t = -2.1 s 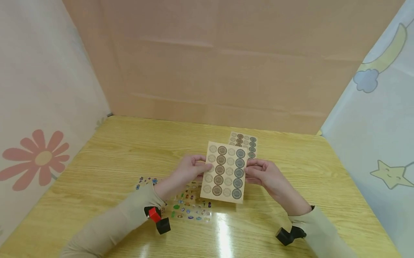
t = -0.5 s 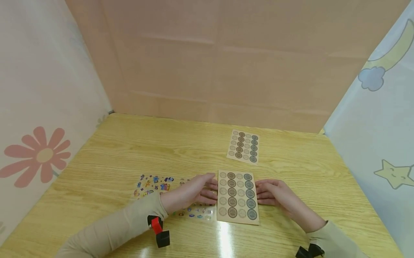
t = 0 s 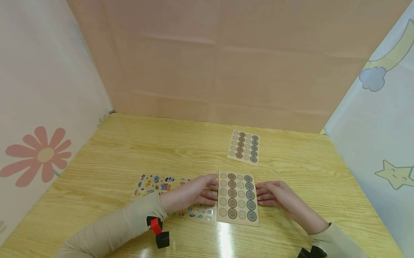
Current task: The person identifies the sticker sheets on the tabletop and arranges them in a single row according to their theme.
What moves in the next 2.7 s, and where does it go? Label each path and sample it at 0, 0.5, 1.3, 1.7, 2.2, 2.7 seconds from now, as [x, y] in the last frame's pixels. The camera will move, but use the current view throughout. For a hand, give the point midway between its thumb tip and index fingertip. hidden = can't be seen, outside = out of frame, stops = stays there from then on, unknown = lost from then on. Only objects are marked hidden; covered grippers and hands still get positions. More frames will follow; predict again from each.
left hand: [221, 182] [222, 183] [221, 183] [222, 184] [221, 170] unknown
right hand: [261, 188] [262, 189] [263, 189] [263, 189] [267, 176] unknown

